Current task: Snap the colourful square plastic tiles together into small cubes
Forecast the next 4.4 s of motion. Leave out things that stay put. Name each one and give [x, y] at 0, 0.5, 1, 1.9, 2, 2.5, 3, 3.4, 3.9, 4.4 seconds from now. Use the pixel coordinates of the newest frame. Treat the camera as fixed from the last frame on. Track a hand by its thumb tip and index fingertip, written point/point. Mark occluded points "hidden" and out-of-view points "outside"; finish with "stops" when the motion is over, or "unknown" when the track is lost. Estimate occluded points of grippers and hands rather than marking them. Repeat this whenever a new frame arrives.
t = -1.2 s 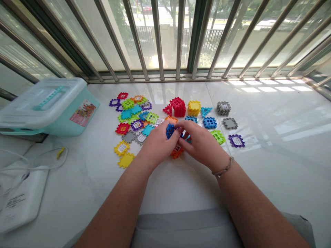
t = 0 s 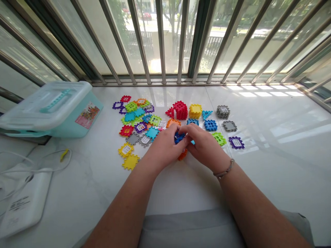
blue square window tile: [179, 137] [183, 133] [184, 127] [184, 127] [183, 127] [183, 128] stops
left hand: [189, 136]/[182, 138] [195, 140]/[187, 133] [193, 139]/[183, 133] [194, 137]/[181, 139] [194, 136]/[181, 139] [193, 137]/[182, 140] stops
right hand: [188, 140]/[178, 136] [189, 140]/[185, 132] [187, 132]/[187, 131] [187, 131]/[188, 133] [187, 131]/[188, 133] [186, 132]/[189, 134] [185, 133]/[188, 136] [184, 134]/[188, 138] stops

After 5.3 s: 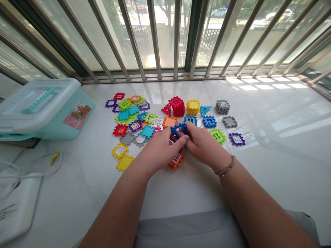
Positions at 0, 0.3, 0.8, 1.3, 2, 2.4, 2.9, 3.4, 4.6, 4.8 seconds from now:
blue square window tile: [179, 129] [178, 129] [179, 129] [180, 128] [180, 128] [182, 126] [180, 131] [158, 128] [193, 147] [175, 132]
left hand: [187, 136]/[177, 142] [187, 137]/[178, 142] [187, 137]/[178, 143] [189, 136]/[178, 141] [189, 136]/[178, 141] [190, 134]/[181, 136] [192, 139]/[183, 129] [150, 103]/[178, 120] [194, 132]/[200, 156] [188, 130]/[185, 122]
right hand: [180, 135]/[186, 138] [180, 135]/[186, 138] [180, 135]/[187, 138] [180, 132]/[187, 137] [180, 132]/[186, 137] [183, 132]/[190, 136] [177, 138]/[182, 138] [175, 141]/[179, 132] [212, 137]/[194, 112] [216, 117]/[201, 112]

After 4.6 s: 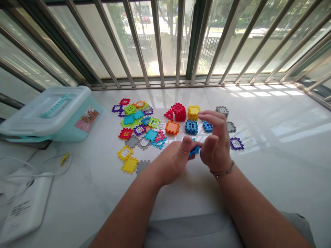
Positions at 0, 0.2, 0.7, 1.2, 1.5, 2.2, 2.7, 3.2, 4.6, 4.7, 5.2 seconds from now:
blue square window tile: [194, 149] [178, 137] [175, 133] [204, 119] [213, 123] stops
purple tile with white window: [183, 148] [183, 148] [183, 148] [183, 148] [183, 148] [183, 148] [183, 148] [182, 145] [192, 128] [193, 126] [195, 124]
stack of orange tiles with white window: [179, 163] [179, 163] [179, 163] [179, 163] [179, 163] [179, 163] [179, 163] [179, 163] [178, 156] [177, 152] [175, 143]
left hand: [195, 136]/[201, 159] [190, 135]/[187, 128] [186, 131]/[175, 123] [177, 126]/[170, 122] [175, 126]/[170, 123] [180, 132]/[177, 132] [184, 140]/[179, 139] [190, 147]/[180, 141] [176, 162]/[175, 155] [176, 157]/[173, 151] [181, 146]/[170, 134]
right hand: [211, 142]/[196, 119] [215, 124]/[202, 118] [180, 145]/[176, 131] [198, 128]/[204, 115] [208, 128]/[217, 116] [209, 128]/[212, 117] [190, 142]/[196, 142] [188, 146]/[195, 146] [195, 128]/[213, 133] [197, 127]/[214, 133] [199, 124]/[216, 131]

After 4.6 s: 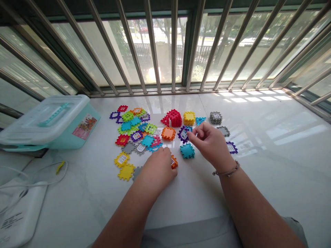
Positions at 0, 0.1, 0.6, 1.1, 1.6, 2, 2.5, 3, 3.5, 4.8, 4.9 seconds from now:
purple tile with white window: [185, 134] [185, 133] [188, 130] [170, 138] [175, 140] [232, 147] [228, 145] [227, 153] stops
stack of orange tiles with white window: [173, 161] [172, 157] [170, 148] [168, 150] stops
lime green window tile: [151, 129] [151, 129] [151, 129] [151, 129] [151, 129] [151, 129] [151, 129] [151, 129] [151, 129] [148, 142] [148, 141]
left hand: [171, 168]/[170, 161] [172, 162]/[169, 156] [176, 151]/[165, 140] [175, 134]/[173, 134] [179, 137]/[178, 137] [174, 136]/[173, 138] [168, 137]/[167, 140] [153, 143]/[156, 140] [157, 139]/[155, 130] [149, 137]/[149, 136] [148, 137]/[149, 135]
right hand: [189, 134]/[205, 139] [190, 133]/[206, 138] [191, 130]/[207, 137] [180, 139]/[196, 143] [179, 146]/[184, 142] [228, 142]/[238, 141] [223, 146]/[232, 143] [220, 126]/[227, 132] [206, 123]/[213, 134] [194, 130]/[203, 141] [194, 130]/[203, 141]

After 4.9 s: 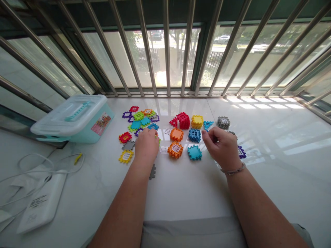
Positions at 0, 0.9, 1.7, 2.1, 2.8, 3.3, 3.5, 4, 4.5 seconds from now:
left hand: [157, 137]/[157, 135] [162, 146]/[162, 141] [163, 143]/[161, 139] [163, 144]/[163, 140] [163, 144]/[165, 144] stops
right hand: [203, 132]/[211, 143] [202, 133]/[211, 144] [200, 134]/[209, 144] [198, 136]/[207, 145] [197, 136]/[207, 145] [197, 136]/[207, 145] [197, 136]/[207, 145] [195, 137]/[205, 145] [194, 138]/[204, 146]

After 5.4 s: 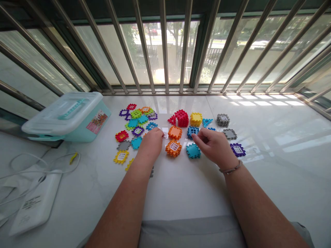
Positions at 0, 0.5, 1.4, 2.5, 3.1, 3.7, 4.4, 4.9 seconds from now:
lime green window tile: hidden hidden hidden hidden [145, 132] [148, 129] [174, 145] [177, 146]
plain orange square tile: hidden hidden hidden [151, 136] [148, 129] [153, 124] [182, 138] [184, 138]
left hand: [160, 137]/[164, 138] [155, 137]/[154, 132] [164, 144]/[152, 136] [156, 137]/[145, 134] [150, 131]/[144, 129] [154, 126]/[149, 130] [179, 142]/[174, 142] [186, 144]/[182, 135]
right hand: [193, 136]/[203, 144] [193, 136]/[203, 144] [192, 137]/[201, 144] [191, 137]/[201, 145] [191, 138]/[201, 145] [191, 138]/[201, 145] [187, 142]/[188, 144] [189, 138]/[194, 144]

